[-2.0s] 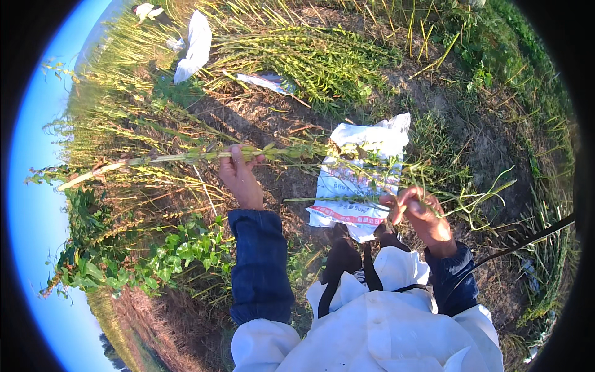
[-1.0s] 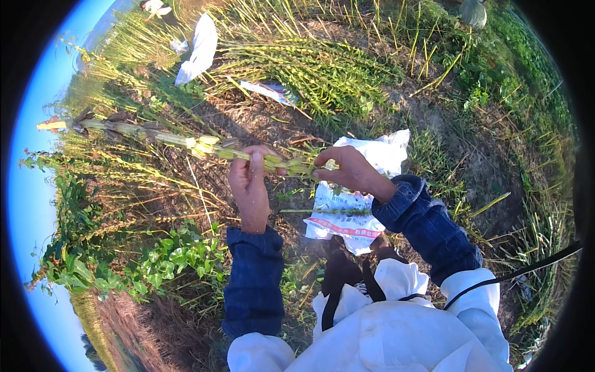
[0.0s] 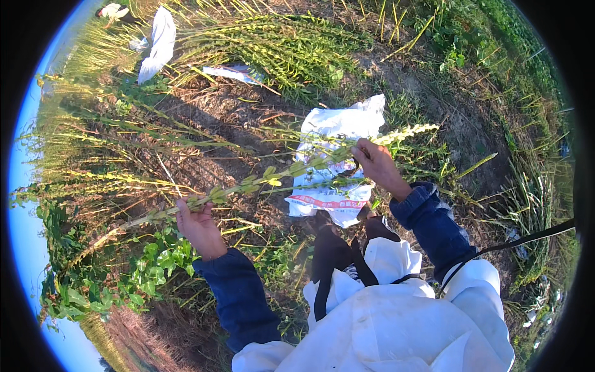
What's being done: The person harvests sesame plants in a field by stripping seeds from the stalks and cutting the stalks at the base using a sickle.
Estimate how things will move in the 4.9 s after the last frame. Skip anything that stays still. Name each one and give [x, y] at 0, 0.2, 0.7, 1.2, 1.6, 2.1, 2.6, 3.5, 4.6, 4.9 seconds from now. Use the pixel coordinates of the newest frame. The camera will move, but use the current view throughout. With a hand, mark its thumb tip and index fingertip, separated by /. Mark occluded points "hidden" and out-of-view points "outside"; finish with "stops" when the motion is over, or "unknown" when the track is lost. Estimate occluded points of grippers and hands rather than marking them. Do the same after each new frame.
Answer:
long sesame stalk with green pods: [265, 179] [272, 175] [249, 206] [263, 193] [242, 162] [212, 140] [240, 122] [300, 121] [278, 145] [257, 167]
leafy vine piece: [349, 167] [340, 177] [334, 134] [357, 113] hidden hidden hidden hidden hidden hidden
vine tendril with a dried leaf: hidden hidden hidden hidden hidden hidden hidden hidden [307, 146] [323, 148]
left hand: [177, 204]/[186, 200] [179, 208]/[187, 203] [199, 209]/[206, 206] [188, 214]/[195, 211] [160, 225]/[166, 219] [150, 197]/[157, 190] [150, 188]/[159, 179] [183, 199]/[188, 195] [184, 205]/[191, 200] [175, 210]/[183, 204]
right hand: [355, 149]/[360, 155] [345, 158]/[345, 158] [322, 91]/[301, 91] [362, 64]/[368, 29] [479, 91]/[485, 66] [387, 245]/[388, 235] [326, 141]/[327, 138] [377, 84]/[363, 84] [305, 142]/[307, 141] [328, 132]/[329, 130]

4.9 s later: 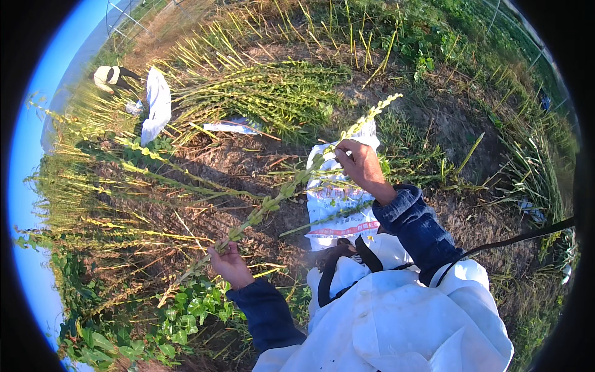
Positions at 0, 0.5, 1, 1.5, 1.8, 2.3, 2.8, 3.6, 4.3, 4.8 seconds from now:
long sesame stalk with green pods: [286, 191] [300, 181] [300, 177] [300, 172] [312, 173] [302, 148] [323, 204] [337, 192] stops
vine tendril with a dried leaf: [337, 167] [360, 169] [350, 173] [361, 163] [371, 174] [394, 235] [446, 273] [400, 229] [366, 263] [395, 298]
left hand: [207, 251]/[214, 245] [209, 244]/[216, 239] [206, 245]/[211, 240] [204, 246]/[209, 241] [215, 239]/[221, 234] [210, 226]/[217, 221] [286, 209]/[292, 207] [345, 215]/[352, 212] [354, 271]/[352, 263] [376, 306]/[376, 300]
right hand: [338, 153]/[338, 152] [368, 151]/[366, 152] [363, 169]/[363, 174] [318, 184]/[326, 159] [325, 181]/[327, 182] [403, 229]/[406, 229] [449, 268]/[449, 275] [403, 218]/[408, 230] [383, 261]/[378, 256] [365, 248]/[367, 248]

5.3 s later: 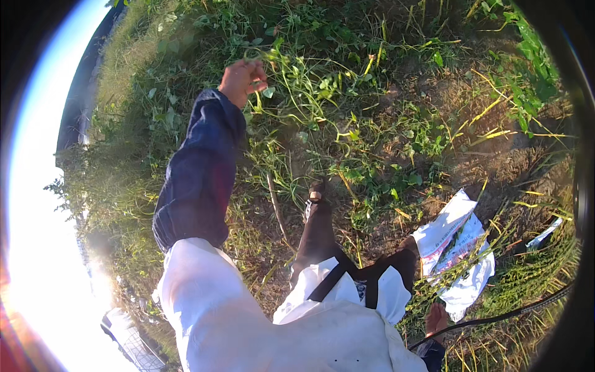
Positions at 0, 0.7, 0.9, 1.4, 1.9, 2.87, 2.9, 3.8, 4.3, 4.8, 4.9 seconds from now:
sickle with wooden handle: [276, 206] [276, 206] [278, 220] [275, 215] [249, 237] [338, 14] [365, 12] [505, 131] [520, 190] [546, 245] [546, 247]
left hand: [251, 68]/[256, 68] [269, 193]/[267, 192] [274, 199]/[271, 196] [274, 211]/[270, 207] [255, 232]/[250, 224] [324, 65]/[314, 58] [343, 62]/[335, 53] [510, 55]/[511, 59] [526, 84]/[523, 87] unknown
right hand: [442, 308]/[440, 303] [360, 311]/[370, 311] [356, 311]/[369, 312] [363, 300]/[379, 299] [343, 237]/[356, 229] [405, 84]/[393, 97] [408, 78]/[393, 92] [501, 130]/[497, 131] [484, 182]/[479, 188] [524, 229]/[517, 230] [526, 230]/[520, 231]

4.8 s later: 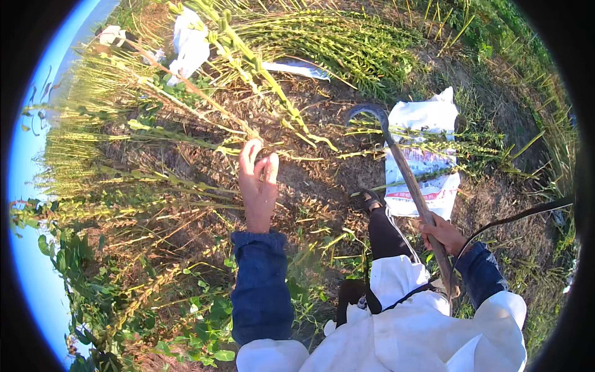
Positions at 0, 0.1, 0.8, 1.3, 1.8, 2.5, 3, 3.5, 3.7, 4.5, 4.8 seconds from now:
sickle with wooden handle: [413, 188] [407, 178] [349, 171] [352, 186] [383, 208] [442, 254] [386, 179] [334, 183] [340, 186] [440, 255] [428, 218]
thick green sesame stalk with bent base: [260, 70] [260, 70] [239, 86] [240, 94] [269, 90] [428, 134] [415, 138] [415, 138] [415, 138] hidden hidden
bare brown dried stalk: [200, 95] [200, 95] [200, 95] [200, 95] [200, 95] [200, 95] [200, 95] [193, 87] [198, 88] [477, 86] hidden
left hand: [276, 159]/[258, 143] [272, 108]/[240, 92] [233, 69]/[237, 78] [236, 65]/[234, 78] [271, 52]/[264, 64] [452, 145]/[451, 127] [231, 132]/[204, 133] [201, 91]/[212, 97] [203, 93]/[216, 99] [476, 102]/[467, 81] [399, 123]/[394, 112]
right hand: [420, 226]/[422, 224] [412, 210]/[415, 210] [350, 187]/[354, 195] [351, 198]/[350, 210] [385, 236]/[379, 248] [429, 293]/[421, 300] [395, 214]/[396, 218] [335, 202]/[341, 208] [344, 210]/[351, 216] [430, 294]/[429, 299] [430, 272]/[430, 274]

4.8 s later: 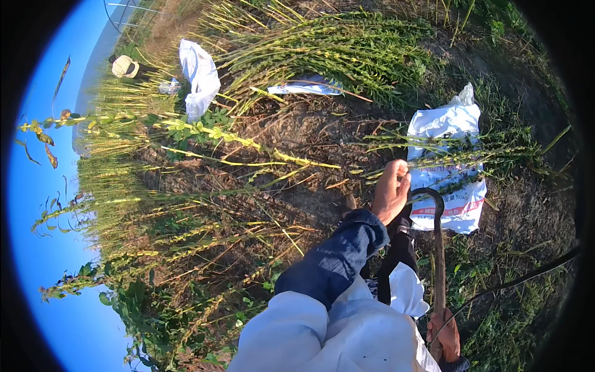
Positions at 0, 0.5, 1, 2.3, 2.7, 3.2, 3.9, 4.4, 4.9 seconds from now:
sickle with wooden handle: [439, 260] [345, 191] [343, 207] [446, 227] [302, 193] [292, 198] [383, 221] [431, 275] [439, 244]
green sesame stalk with leafy tip: [205, 131] [210, 129] [206, 146] hidden hidden hidden hidden hidden hidden
green sesame stalk with leafy tip: [177, 195] [177, 195] [177, 195] [177, 195] [174, 187] [156, 172] [154, 142] [474, 123] hidden
left hand: [405, 176]/[400, 164] [223, 122]/[217, 120] [206, 133]/[218, 132] [322, 167]/[317, 164] [189, 195]/[185, 201] [174, 186]/[179, 187] [166, 126]/[172, 127] [464, 132]/[458, 124] [383, 154]/[378, 137]
right hand: [432, 314]/[434, 314] [347, 215]/[352, 219] [341, 222]/[346, 225] [447, 289]/[451, 288] [309, 213]/[316, 215] [294, 211]/[304, 213] [381, 267]/[388, 270] [408, 311]/[410, 315] [422, 296]/[422, 297]

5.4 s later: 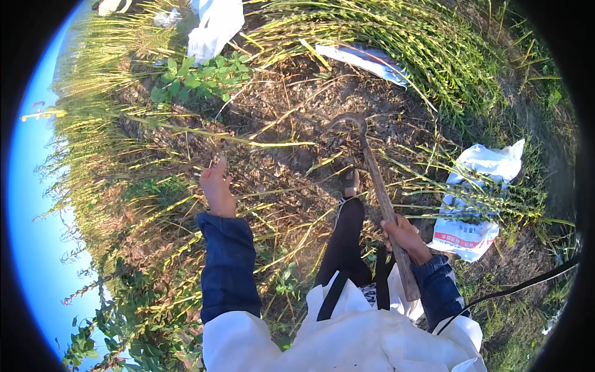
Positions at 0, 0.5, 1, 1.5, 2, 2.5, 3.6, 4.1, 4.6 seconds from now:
sickle with wooden handle: [381, 193] [316, 177] [342, 205] [364, 153] [356, 135] [412, 216] [465, 267] [368, 230] [433, 259]
pair of green and dried sesame stalks: [200, 144] [193, 122] [213, 127] [211, 132] [213, 109] [221, 93] hidden hidden hidden
thin yellowish sesame stalk: hidden hidden hidden hidden hidden hidden [289, 191] [253, 181] [297, 205]
left hand: [221, 158]/[211, 163] [212, 121]/[195, 112] [219, 117]/[222, 123] [218, 119]/[221, 121] [205, 95]/[210, 106] [169, 36]/[184, 39] [366, 224]/[360, 219] [254, 171]/[252, 171] [305, 195]/[316, 197]
right hand: [384, 224]/[384, 223] [315, 192]/[320, 199] [345, 238]/[351, 240] [366, 196]/[372, 194] [354, 162]/[363, 160] [401, 261]/[403, 261] [451, 322]/[452, 316] [374, 257]/[377, 256] [443, 306]/[445, 303]

